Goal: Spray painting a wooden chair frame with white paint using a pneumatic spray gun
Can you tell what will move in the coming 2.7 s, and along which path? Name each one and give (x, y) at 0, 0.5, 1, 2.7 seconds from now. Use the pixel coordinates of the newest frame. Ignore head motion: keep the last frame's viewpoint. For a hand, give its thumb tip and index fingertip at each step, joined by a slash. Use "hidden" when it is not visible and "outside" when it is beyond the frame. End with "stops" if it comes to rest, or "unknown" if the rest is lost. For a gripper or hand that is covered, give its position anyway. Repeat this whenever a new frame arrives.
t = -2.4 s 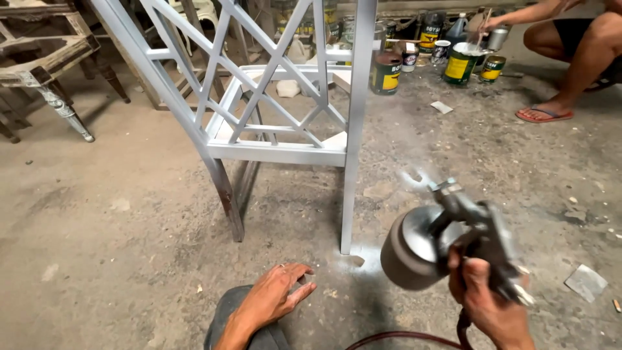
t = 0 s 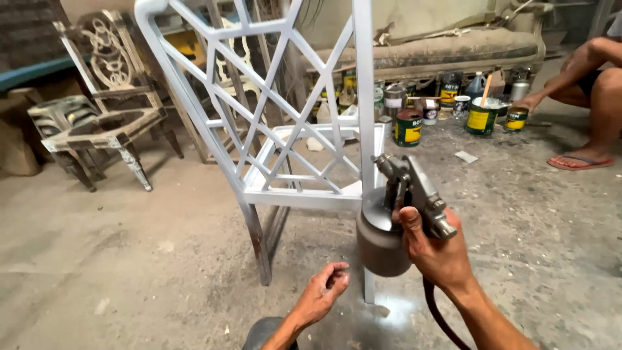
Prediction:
metal spray gun with paint cup and air hose: (400, 212) (398, 196) (380, 228) (347, 192)
left hand: (346, 278)/(348, 267) (336, 277)/(338, 266) (314, 267)/(324, 271) (291, 220)/(289, 204)
right hand: (405, 210)/(395, 218) (425, 197)/(412, 191) (394, 219)/(375, 224) (403, 199)/(361, 193)

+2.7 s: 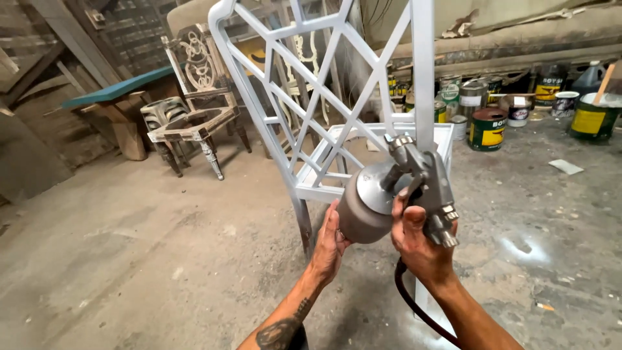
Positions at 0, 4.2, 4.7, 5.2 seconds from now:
metal spray gun with paint cup and air hose: (394, 192) outside (470, 288) (520, 60)
right hand: (459, 205)/(408, 195) outside (471, 284)/(484, 305) (482, 2)/(516, 28)

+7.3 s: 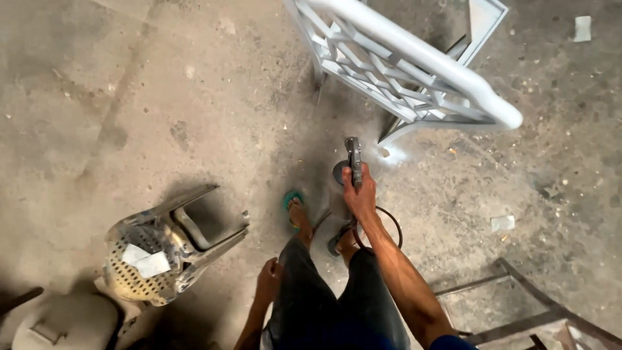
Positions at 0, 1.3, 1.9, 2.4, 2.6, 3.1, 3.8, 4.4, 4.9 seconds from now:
metal spray gun with paint cup and air hose: (351, 165) (339, 148) (339, 156) (328, 154) (323, 155) (316, 149) (319, 153) (331, 152) (336, 162)
left hand: (283, 261)/(281, 255) (310, 206)/(309, 200) (311, 206)/(311, 201) (307, 207)/(305, 203) (307, 208)/(306, 203) (304, 209)/(303, 206) (306, 209)/(304, 206) (307, 208)/(306, 204) (310, 207)/(310, 202)
right hand: (347, 168)/(349, 171) (340, 147)/(343, 144) (336, 161)/(343, 154) (322, 154)/(331, 154) (319, 156)/(326, 155) (313, 156)/(317, 153) (317, 159)/(321, 157) (329, 153)/(336, 153) (339, 162)/(335, 161)

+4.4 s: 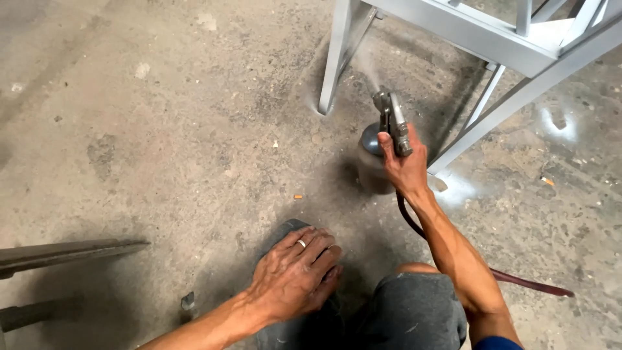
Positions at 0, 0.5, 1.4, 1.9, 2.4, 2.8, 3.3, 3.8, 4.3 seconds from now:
metal spray gun with paint cup and air hose: (386, 136) (407, 144) (408, 138) (375, 101) (374, 70) (361, 91) (383, 40) outside (402, 27)
left hand: (338, 266)/(337, 253) (348, 260)/(348, 247) (354, 259)/(353, 245) (351, 262)/(351, 247) (351, 260)/(348, 248) (347, 263)/(345, 251) (344, 243)/(339, 235) (318, 214)/(323, 224) (338, 228)/(341, 227)
right hand: (382, 135)/(393, 143) (420, 138)/(401, 146) (414, 138)/(410, 143) (364, 113)/(377, 115) (344, 89)/(366, 73) (336, 103)/(355, 96) (344, 53)/(368, 44) outside (379, 40)/(390, 30)

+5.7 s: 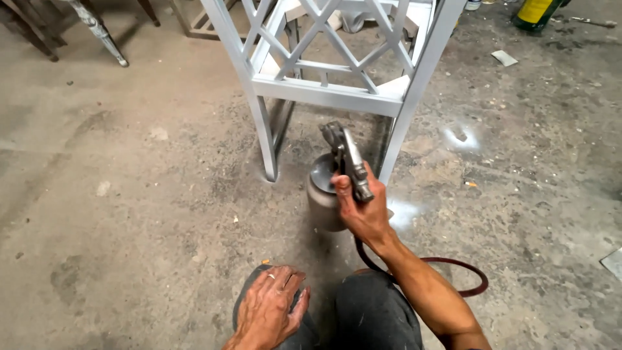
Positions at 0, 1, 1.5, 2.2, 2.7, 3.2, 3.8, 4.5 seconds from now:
metal spray gun with paint cup and air hose: (340, 175) (437, 246) (444, 269) (492, 241) (462, 253) (468, 244) (545, 204) (543, 197)
left hand: (307, 290)/(304, 278) (326, 274)/(322, 257) outside (498, 337)/(496, 343) (486, 332)/(485, 333) (483, 322)/(486, 328) (389, 235)/(378, 229) (353, 207)/(343, 202)
right hand: (339, 180)/(330, 178) (444, 262)/(443, 252) (448, 274)/(438, 276) (511, 264)/(482, 255) (473, 262)/(460, 260) (483, 259)/(475, 255) (584, 224)/(564, 208) (598, 192)/(542, 209)

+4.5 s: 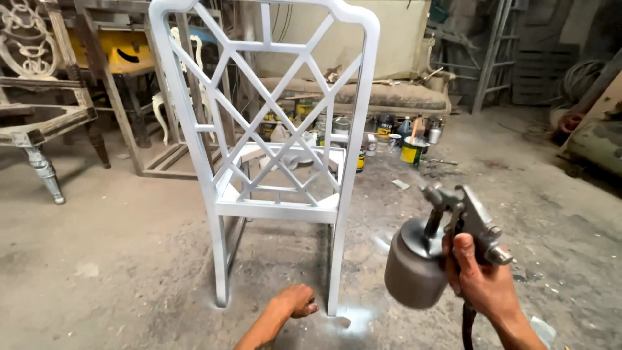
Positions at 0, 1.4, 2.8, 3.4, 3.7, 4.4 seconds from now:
metal spray gun with paint cup and air hose: (439, 243) (300, 158) (321, 203) (303, 190) (307, 206) (388, 234)
left hand: (316, 308)/(306, 306) (297, 312)/(288, 310) (228, 337)/(214, 341) (219, 340)/(205, 347) (221, 335)/(208, 340) (208, 335)/(196, 339)
right hand: (460, 232)/(443, 253) (307, 148)/(311, 169) (356, 213)/(320, 210) (320, 193)/(304, 194) (321, 206)/(303, 213) (406, 238)/(383, 239)

